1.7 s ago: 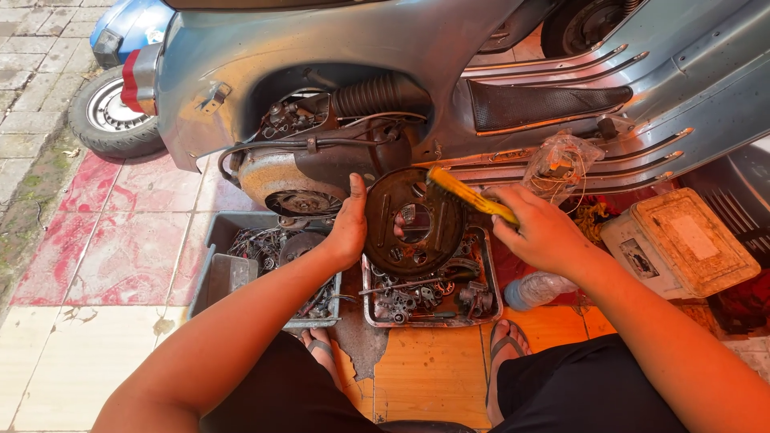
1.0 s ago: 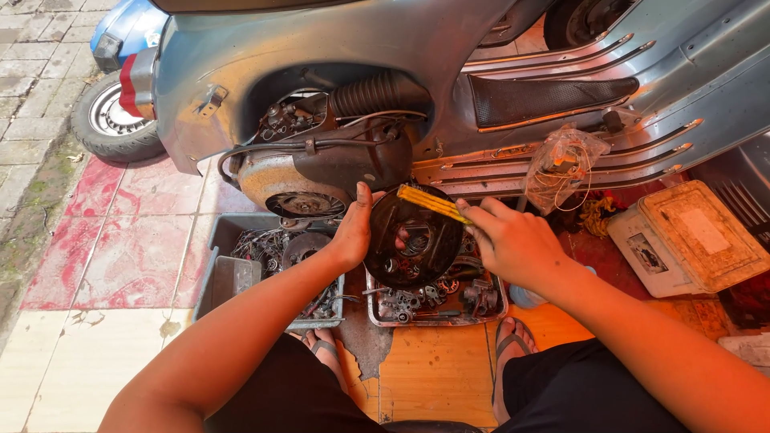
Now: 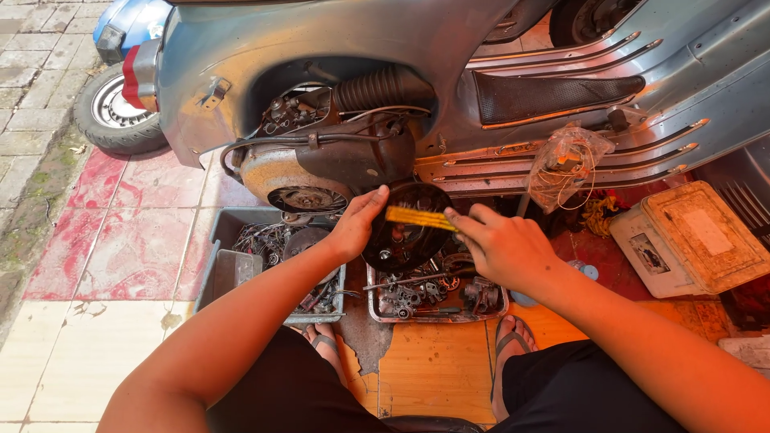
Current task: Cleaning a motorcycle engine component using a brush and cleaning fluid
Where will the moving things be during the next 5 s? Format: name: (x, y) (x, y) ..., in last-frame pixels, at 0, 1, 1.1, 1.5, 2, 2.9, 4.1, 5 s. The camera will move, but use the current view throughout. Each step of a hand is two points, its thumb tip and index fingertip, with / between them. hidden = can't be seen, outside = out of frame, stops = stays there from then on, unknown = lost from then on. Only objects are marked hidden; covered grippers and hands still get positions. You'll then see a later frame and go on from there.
round dark metal backing plate: (407, 229) (411, 225) (412, 225) (411, 228) (413, 220) (400, 196) (401, 200) (406, 200)
yellow brush: (431, 220) (431, 206) (425, 227) (423, 241) (433, 232) (449, 237) (456, 226) (471, 205)
left hand: (393, 193)/(415, 205) (385, 179)/(401, 189) (387, 178)/(403, 188) (391, 180)/(407, 191) (398, 176)/(407, 183) (352, 166)/(382, 184) (355, 165)/(384, 183) (365, 168)/(392, 184)
right hand: (459, 236)/(453, 229) (466, 218)/(463, 212) (459, 233)/(451, 235) (452, 242)/(449, 242) (461, 237)/(457, 235) (474, 245)/(472, 237) (477, 231)/(475, 227) (490, 214)/(487, 200)

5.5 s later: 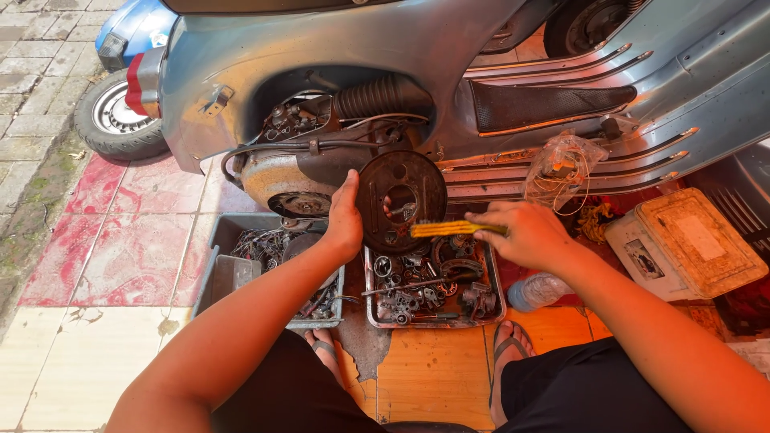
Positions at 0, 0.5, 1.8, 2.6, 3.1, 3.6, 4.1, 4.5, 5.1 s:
round dark metal backing plate: (401, 202) (395, 204) (405, 204) (409, 204) (402, 200) (410, 209) (413, 221) (416, 219) (400, 198)
yellow brush: (458, 227) (457, 235) (454, 227) (457, 236) (467, 214) (473, 195) (466, 185) (471, 183) (482, 198)
left hand: (356, 172)/(385, 187) (354, 167)/(381, 184) (358, 170)/(387, 187) (364, 166)/(392, 185) (358, 168)/(385, 182) (366, 169)/(390, 186) (371, 182)/(393, 193) (378, 180)/(405, 191) (352, 164)/(384, 181)
right hand: (473, 235)/(468, 228) (474, 239)/(470, 232) (472, 236)/(467, 228) (475, 240)/(474, 233) (486, 224)/(482, 214) (489, 210)/(487, 195) (485, 202)/(484, 186) (490, 198)/(490, 184) (503, 210)/(501, 201)

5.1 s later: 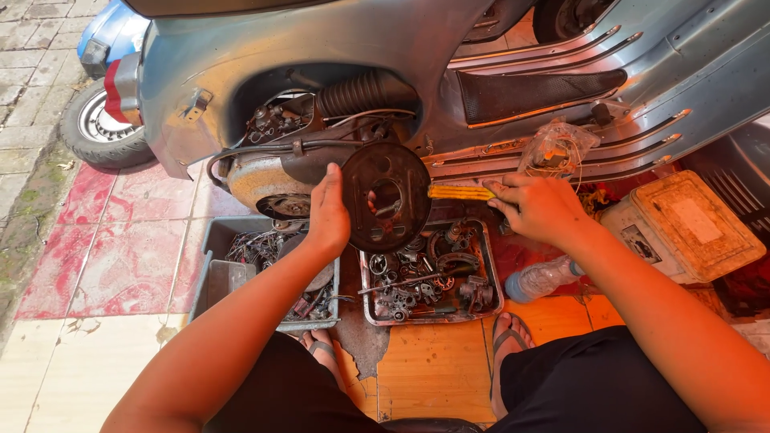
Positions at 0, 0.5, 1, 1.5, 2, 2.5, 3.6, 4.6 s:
round dark metal backing plate: (385, 197) (385, 196) (415, 224) (416, 227) (409, 222) (406, 218) (380, 214) (430, 234)
yellow brush: (470, 192) (423, 232) (449, 180) (434, 198) (421, 202) (412, 206) (423, 291) (432, 320)
left hand: (334, 165)/(368, 181) (331, 165)/(366, 179) (362, 184)/(375, 192) (373, 180)/(392, 186) (353, 182)/(376, 185) (360, 169)/(387, 172) (370, 194)/(366, 195) (434, 198)/(422, 193)
right hand: (492, 204)/(490, 195) (445, 236)/(442, 226) (474, 193)/(473, 188) (458, 210)/(454, 195) (444, 217)/(443, 202) (435, 222)/(436, 219) (435, 318)/(435, 296) (524, 272)/(573, 266)

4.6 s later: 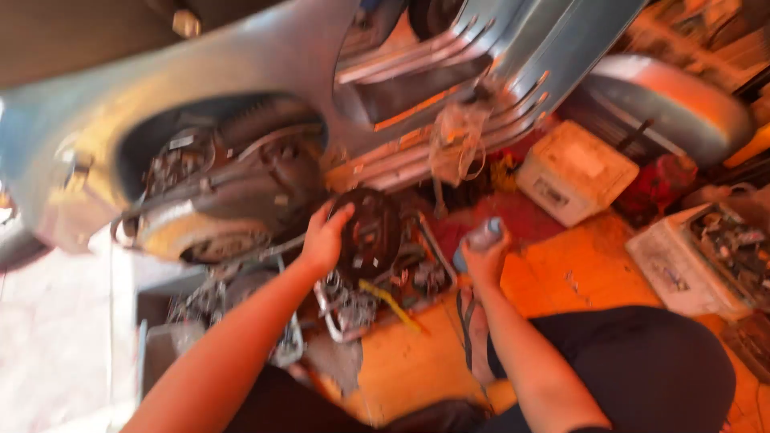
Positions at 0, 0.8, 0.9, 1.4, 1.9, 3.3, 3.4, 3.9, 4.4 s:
round dark metal backing plate: (365, 233) (338, 219) (332, 212) (283, 223) (292, 236) (356, 287) (359, 289) stops
plastic bottle with blue cap: (478, 247) (450, 230) (440, 230) (407, 220) (234, 158) (374, 323) (379, 320) (390, 301) (409, 291)
left hand: (358, 198)/(347, 198) (308, 197)/(310, 199) (286, 198)/(291, 204) (243, 214)/(243, 213) (275, 217)/(275, 219) (324, 274)/(333, 280) (327, 277)/(338, 282) (341, 275)/(351, 281) (336, 274)/(349, 278)
right hand: (463, 244)/(500, 226) (441, 192)/(497, 179) (442, 180)/(508, 170) (472, 155)/(495, 146) (372, 230)/(386, 195) (354, 304)/(367, 295) (359, 312)/(375, 293) (350, 309)/(365, 283) (382, 330)/(388, 311)

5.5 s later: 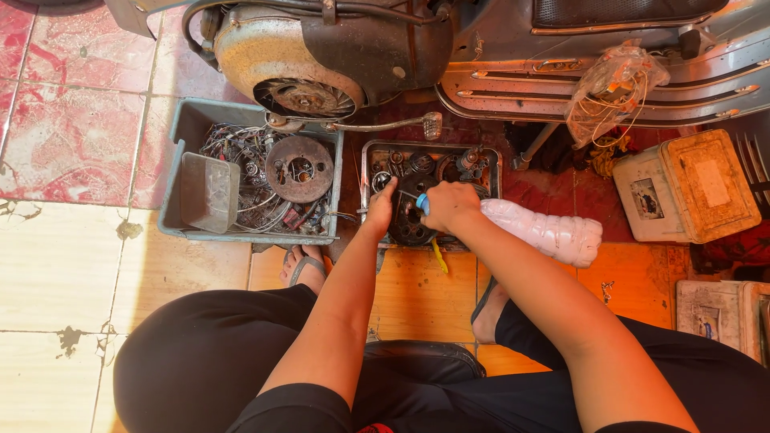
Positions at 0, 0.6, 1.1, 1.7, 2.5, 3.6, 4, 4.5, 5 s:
round dark metal backing plate: (415, 212) (415, 207) (415, 209) (415, 212) (416, 216) (400, 196) (436, 197) (428, 203) (401, 196)
yellow brush: (438, 254) (438, 254) (438, 254) (438, 254) (438, 254) (438, 254) (438, 254) (438, 254) (431, 237)
plastic bottle with blue cap: (517, 226) (520, 235) (535, 243) (560, 231) (535, 220) (544, 240) (561, 217) (575, 221) (578, 220)
left hand: (395, 178)/(402, 192) (401, 175)/(404, 185) (396, 178)/(404, 189) (395, 178)/(403, 192) (390, 183)/(399, 202) (359, 180)/(371, 185) (427, 189)/(421, 198) (403, 175)/(411, 188) (370, 170)/(383, 183)
right hand: (426, 216)/(439, 208) (438, 252)/(444, 243) (449, 257)/(456, 245) (474, 219)/(483, 215) (443, 203)/(455, 197) (478, 219)/(488, 198) (563, 193)/(587, 192) (579, 201)/(625, 221) (422, 248)/(432, 237)

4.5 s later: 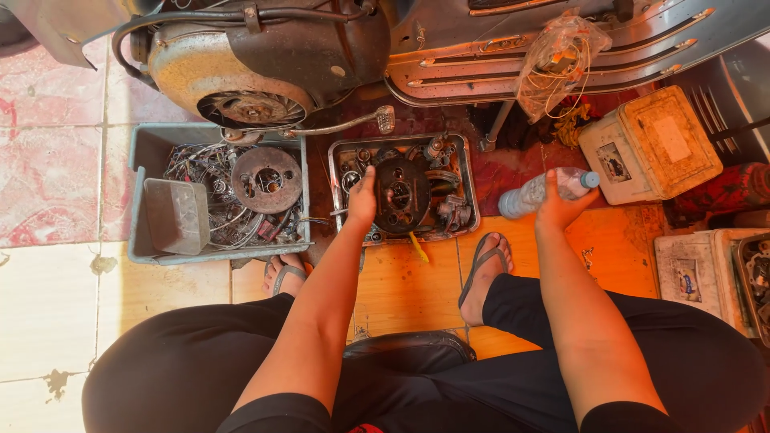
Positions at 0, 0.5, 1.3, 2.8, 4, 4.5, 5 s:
round dark metal backing plate: (399, 195) (374, 192) (378, 192) (384, 207) (385, 211) stops
yellow brush: (416, 244) (406, 228) (372, 190) (396, 205) (381, 204) (392, 200) (391, 196)
left hand: (371, 170)/(381, 182) (339, 170)/(355, 181) (342, 178)/(356, 186) (363, 200)/(355, 201) (359, 211)/(357, 215) (366, 211)/(361, 213) (369, 211)/(365, 213)
right hand: (548, 173)/(595, 186) (403, 240)/(413, 227) (382, 213)/(381, 199) (407, 223)/(407, 216) (400, 222)/(396, 215) (408, 219)/(406, 209) (405, 215)/(403, 206)

